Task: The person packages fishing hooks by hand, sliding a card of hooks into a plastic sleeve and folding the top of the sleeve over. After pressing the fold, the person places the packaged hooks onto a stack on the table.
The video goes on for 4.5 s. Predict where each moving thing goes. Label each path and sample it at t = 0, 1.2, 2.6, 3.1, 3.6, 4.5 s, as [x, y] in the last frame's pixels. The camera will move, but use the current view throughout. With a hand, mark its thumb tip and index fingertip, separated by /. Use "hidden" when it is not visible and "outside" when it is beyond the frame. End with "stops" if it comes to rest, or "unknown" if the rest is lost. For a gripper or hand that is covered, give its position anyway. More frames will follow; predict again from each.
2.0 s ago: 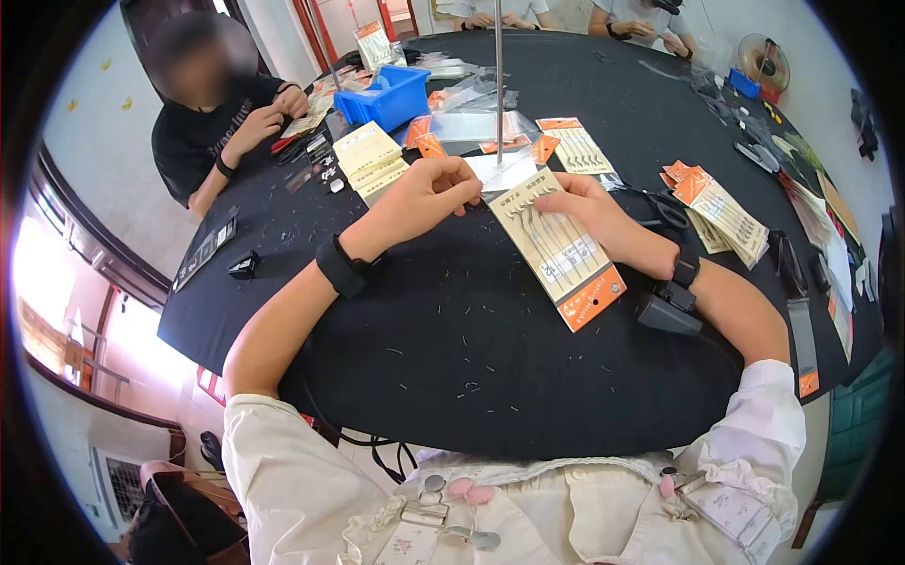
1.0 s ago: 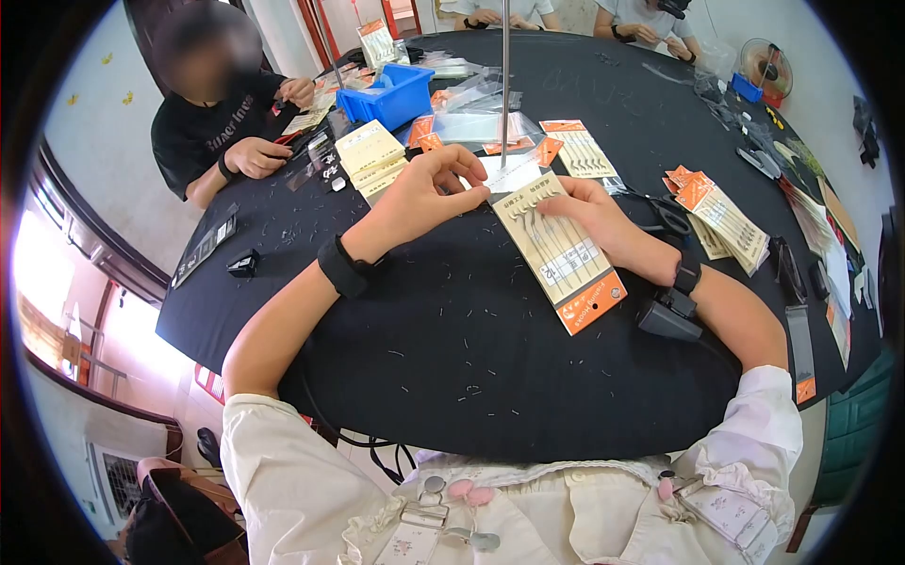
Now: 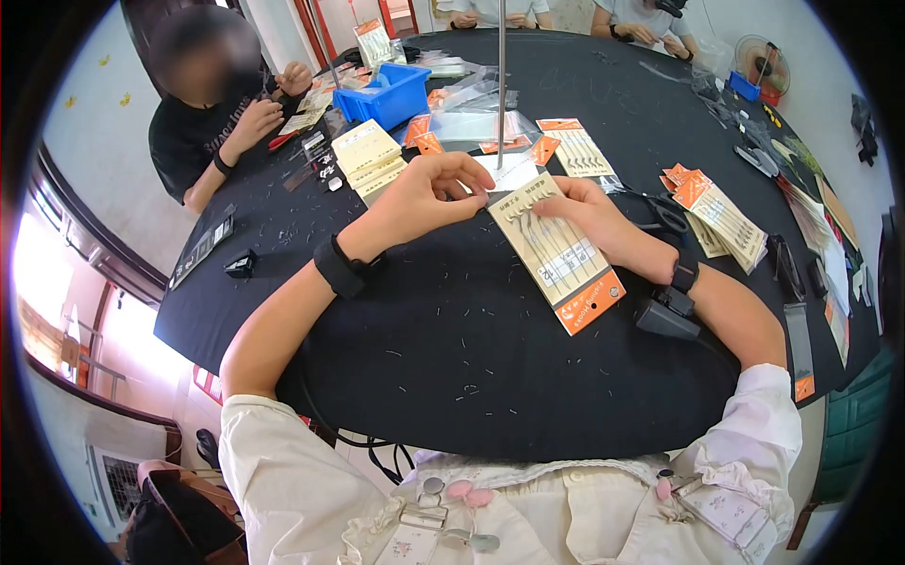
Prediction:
left hand: [483, 201]/[487, 191] [473, 198]/[474, 190] [472, 187]/[485, 176] [472, 183]/[480, 180] [469, 190]/[477, 190] [474, 198]/[475, 190]

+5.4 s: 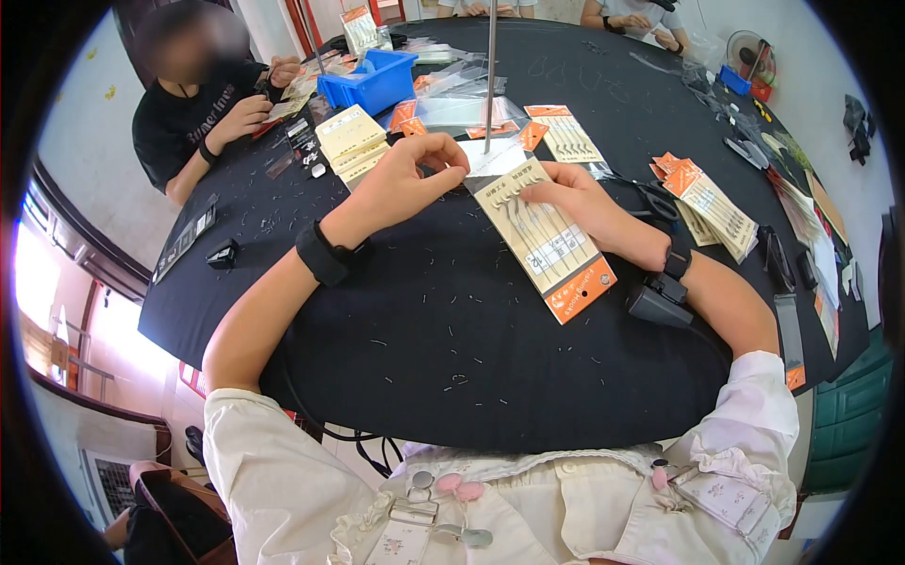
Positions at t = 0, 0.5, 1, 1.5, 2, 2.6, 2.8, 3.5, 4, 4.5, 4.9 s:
left hand: [462, 172]/[461, 174] [475, 172]/[469, 192] [470, 178]/[465, 190] [457, 172]/[452, 178] [454, 169]/[450, 178] [466, 178]/[463, 189] stops

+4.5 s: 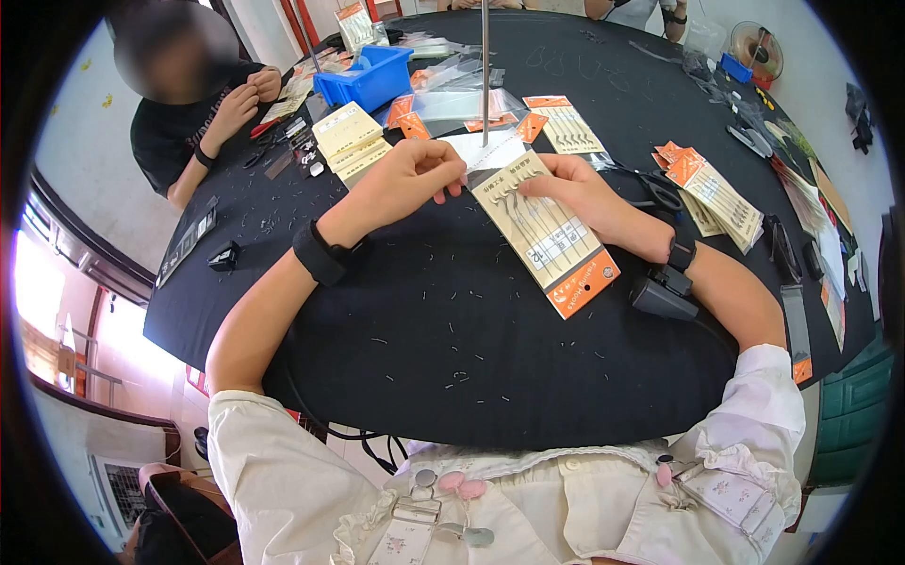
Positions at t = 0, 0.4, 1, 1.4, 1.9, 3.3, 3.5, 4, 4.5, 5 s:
fishing hook card in clear sleeve with orange header: [544, 232] [544, 232] [543, 232] [540, 245] [541, 263] [546, 290] stops
left hand: [463, 169]/[463, 183] [460, 180]/[460, 184] [455, 176]/[460, 184] [470, 161]/[472, 177] [476, 206]/[479, 202] [484, 225]/[467, 215] [485, 217]/[474, 205] [477, 201]/[474, 196] [487, 210]/[482, 205] [483, 215]/[479, 209]
right hand: [522, 185]/[506, 183] [522, 186]/[505, 182] [521, 187]/[506, 183] [517, 211]/[498, 202] [516, 187]/[501, 201] [515, 213]/[506, 215] [507, 217]/[495, 210] [512, 213]/[497, 215] [512, 207]/[497, 210] [514, 215]/[495, 217]

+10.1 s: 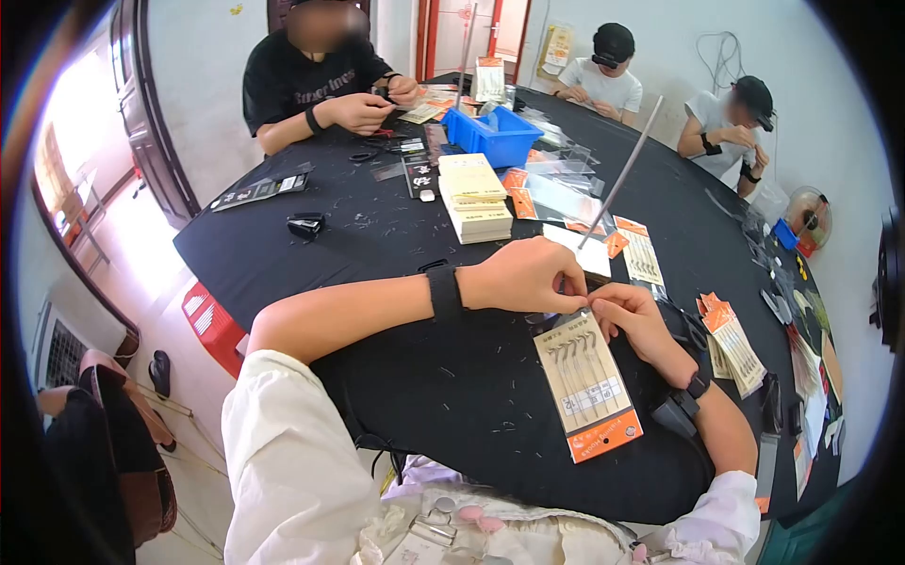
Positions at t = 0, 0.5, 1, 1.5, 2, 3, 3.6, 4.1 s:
fishing hook card in clear sleeve with orange header: [585, 381] [585, 382] [584, 380] [582, 378] [582, 381] [582, 377] [583, 371] [599, 345]
left hand: [579, 306]/[573, 295] [575, 303]/[569, 295] [576, 307]/[569, 296] [570, 302]/[566, 294] [576, 305]/[567, 295] [573, 297]/[569, 290] [579, 284]/[571, 281] [583, 269]/[566, 285]
right hand: [598, 304]/[586, 304] [596, 305]/[584, 306] [596, 306]/[584, 305] [595, 307]/[581, 304] [595, 306]/[582, 304] [596, 309]/[581, 305] [595, 311]/[585, 301] [603, 294]/[589, 284]

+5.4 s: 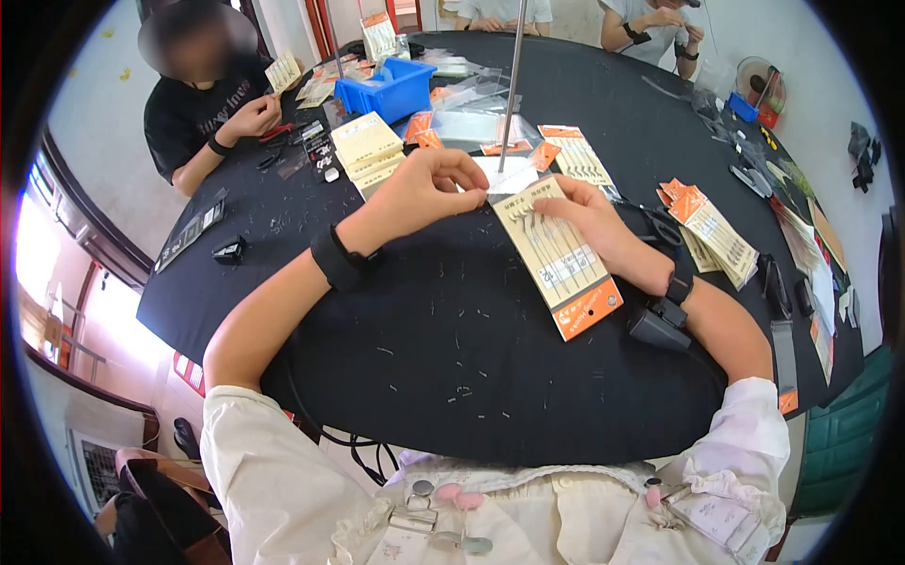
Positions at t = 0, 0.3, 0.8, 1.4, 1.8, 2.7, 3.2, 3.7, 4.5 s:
left hand: [481, 198]/[480, 192] [478, 197]/[480, 188] [480, 194]/[477, 192] [479, 188]/[476, 184] [479, 194]/[474, 194] [483, 187]/[478, 197] [485, 195]/[485, 187] [483, 194]/[478, 192] [483, 178]/[477, 178]
right hand: [539, 204]/[523, 194] [538, 205]/[524, 195] [537, 209]/[522, 200] [530, 221]/[515, 211] [537, 209]/[522, 199] stops

